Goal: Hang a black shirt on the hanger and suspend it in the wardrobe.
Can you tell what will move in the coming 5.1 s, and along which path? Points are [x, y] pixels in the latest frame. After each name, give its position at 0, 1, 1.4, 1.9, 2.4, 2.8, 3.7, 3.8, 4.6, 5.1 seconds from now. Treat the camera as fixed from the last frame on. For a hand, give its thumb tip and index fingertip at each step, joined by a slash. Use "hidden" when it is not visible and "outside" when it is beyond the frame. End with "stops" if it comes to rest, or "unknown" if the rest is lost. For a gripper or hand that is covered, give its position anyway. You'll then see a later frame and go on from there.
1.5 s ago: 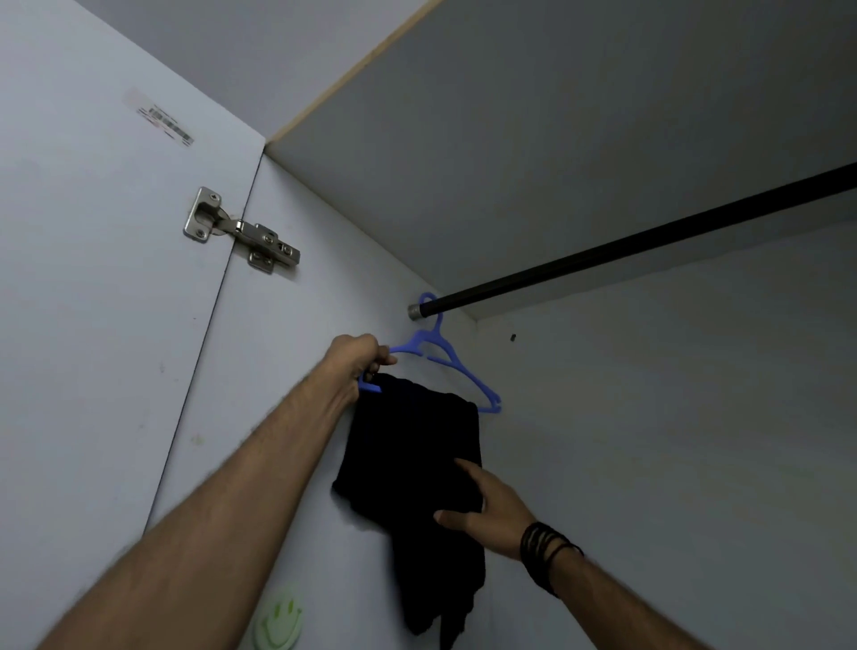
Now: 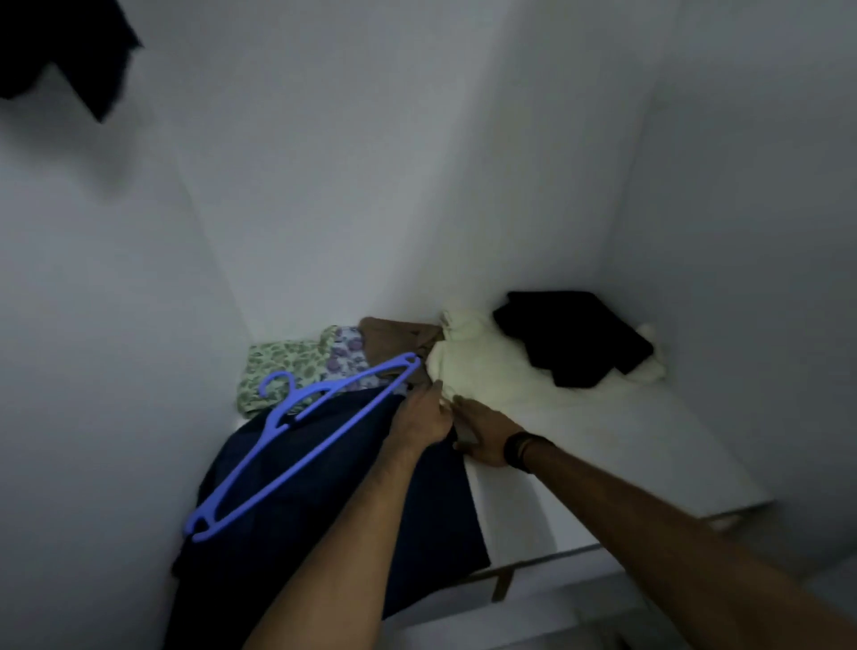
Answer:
black collared shirt: [573, 335] [573, 335] [573, 327] [596, 259] [613, 235] [564, 334] [618, 319] [618, 308] [633, 109] [598, 2]
left hand: [448, 409]/[442, 392] [530, 402]/[498, 378] [526, 385]/[493, 379] [572, 298]/[557, 311] [550, 265]/[566, 266] [468, 186]/[480, 188] [542, 151]/[551, 131] [557, 124]/[545, 110] outside outside
right hand: [452, 437]/[451, 396] [546, 370]/[573, 324] [595, 318]/[587, 300] [636, 218]/[621, 218] [673, 179]/[654, 173] [600, 320]/[604, 322] [573, 137]/[565, 154] [595, 102]/[585, 128] outside outside

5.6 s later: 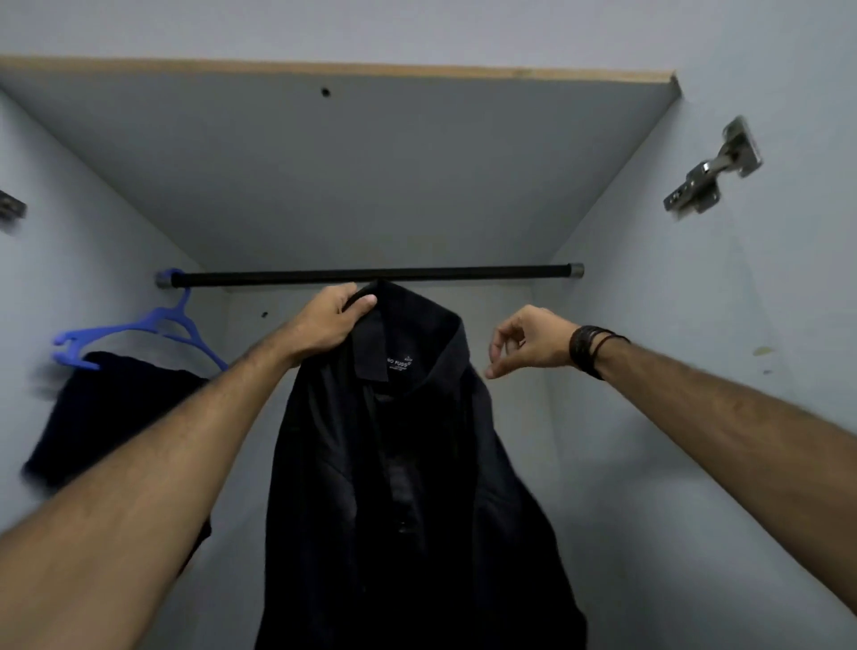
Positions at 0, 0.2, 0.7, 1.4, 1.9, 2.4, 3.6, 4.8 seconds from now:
black collared shirt: [408, 496] [354, 505] [304, 511] outside outside outside outside outside
left hand: [372, 297]/[370, 316] [358, 293]/[342, 315] [326, 212]/[300, 239] [297, 390]/[286, 407] [314, 534]/[302, 519] [228, 571]/[204, 598] outside outside
right hand: [480, 374]/[493, 358] [429, 345]/[443, 351] [448, 306]/[443, 315] [487, 360]/[521, 375] [513, 437]/[560, 446] [566, 545]/[593, 576] outside outside

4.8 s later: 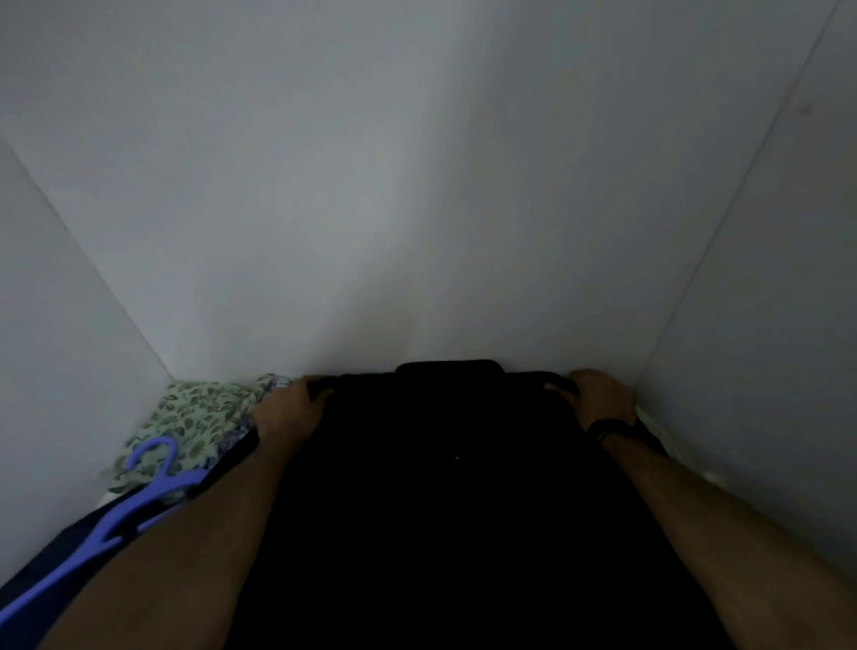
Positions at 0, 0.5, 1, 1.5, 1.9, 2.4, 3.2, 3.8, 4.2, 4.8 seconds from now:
black collared shirt: [462, 509] [459, 581] [459, 581] [459, 581] [459, 581] [459, 581] [459, 581] [459, 581] [465, 564] [440, 615]
blue plastic hanger: [150, 496] [150, 496] [150, 496] [203, 461] [204, 357] [375, 417] [507, 570] [497, 615] outside [371, 605]
left hand: [335, 385]/[316, 386] [397, 445]/[371, 401] [325, 554]/[315, 498] [0, 618]/outside outside outside outside outside outside outside
right hand: [547, 380]/[569, 391] [535, 395]/[574, 382] [405, 484]/[438, 434] [270, 620]/[353, 512] [249, 649]/[340, 538] outside outside outside outside outside

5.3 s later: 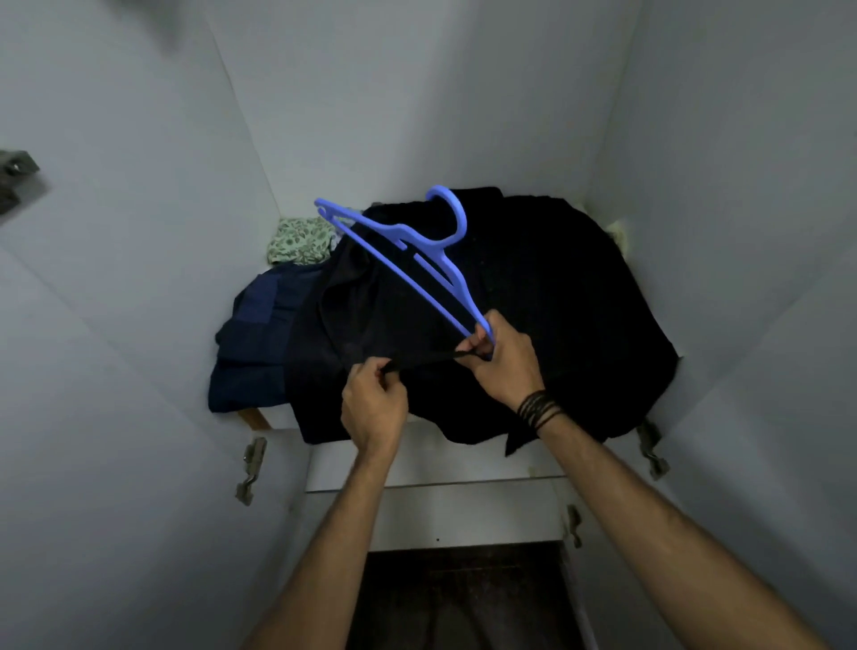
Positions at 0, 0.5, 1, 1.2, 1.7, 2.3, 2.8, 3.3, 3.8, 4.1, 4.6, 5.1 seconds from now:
blue plastic hanger: [422, 261] [435, 207] [440, 241] [457, 248] [531, 275] [478, 352] [492, 338] [497, 349] [538, 356] [544, 361] [553, 334] [569, 340]
left hand: [387, 372]/[392, 362] [399, 324]/[401, 339] [421, 312]/[428, 326] [428, 318]/[427, 328] [410, 287]/[428, 299] [427, 271]/[440, 280] [432, 284]/[443, 286] [439, 297]/[449, 319] [424, 353]/[436, 328] [428, 350]/[432, 343] [425, 320]/[428, 323] [437, 322]/[436, 317]
right hand: [462, 355]/[482, 342] [480, 285]/[500, 271] [478, 306]/[499, 290] [493, 304]/[505, 302] [595, 322]/[575, 332] [540, 367]/[547, 389] [552, 342]/[558, 362] [523, 340]/[524, 360] [529, 334]/[528, 352] [544, 341]/[529, 352] [503, 357]/[542, 340] [621, 323]/[618, 312]

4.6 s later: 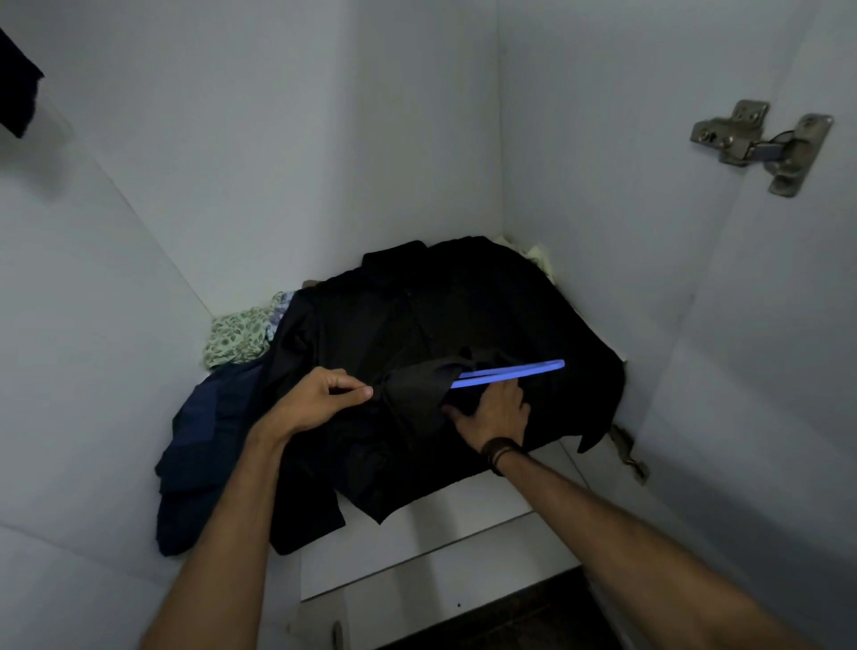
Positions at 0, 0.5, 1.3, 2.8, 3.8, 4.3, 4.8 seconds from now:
black collared shirt: [428, 362] [432, 372] [447, 366] [419, 372] [423, 355] [431, 354] [430, 345]
left hand: [369, 395]/[374, 397] [384, 391]/[383, 386] [395, 364]/[391, 361] [364, 349]/[357, 336] [381, 340]/[379, 344] [389, 297]/[382, 302] [399, 265]/[401, 267]
right hand: [459, 407]/[493, 378] [555, 349]/[548, 340] [507, 346]/[511, 347] [467, 321]/[470, 316] [477, 271]/[481, 275] [433, 289]/[442, 286] [433, 266]/[435, 267]

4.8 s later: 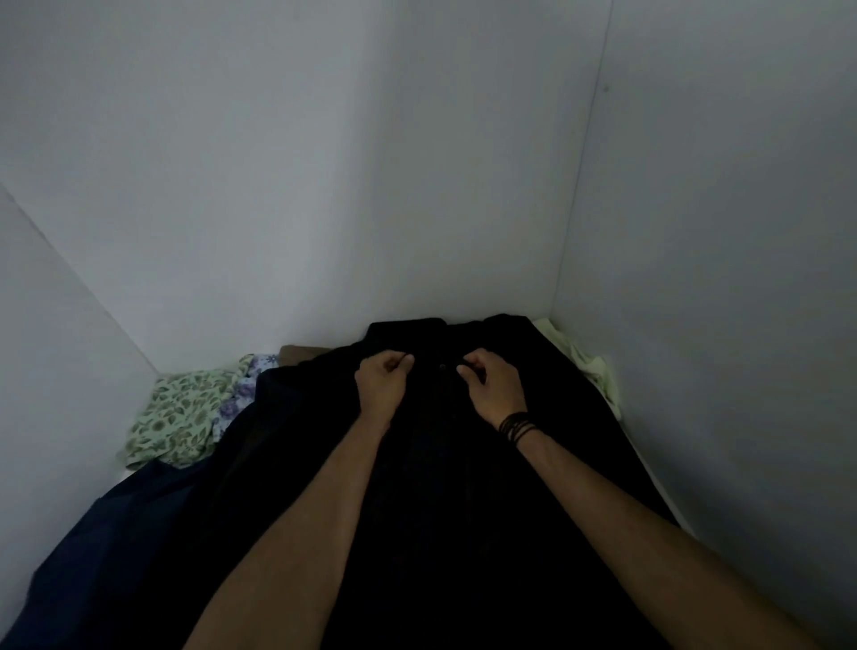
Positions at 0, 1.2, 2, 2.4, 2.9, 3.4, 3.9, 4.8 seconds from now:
black collared shirt: [435, 489] [426, 462] [439, 470] [438, 458] [427, 442] [430, 418] [422, 389] [396, 217]
blue plastic hanger: hidden hidden hidden [431, 341] [411, 341] [409, 279] [391, 217] outside
left hand: [409, 358]/[412, 360] [424, 336]/[423, 342] [419, 375]/[420, 379] [417, 335]/[408, 335] [406, 294]/[394, 294] [390, 222]/[373, 224] [364, 132]/[346, 137] outside
right hand: [456, 371]/[459, 371] [440, 351]/[443, 347] [448, 402]/[448, 399] [458, 402]/[463, 401] [448, 317]/[459, 320] [441, 242]/[446, 233] [440, 205]/[441, 211] outside

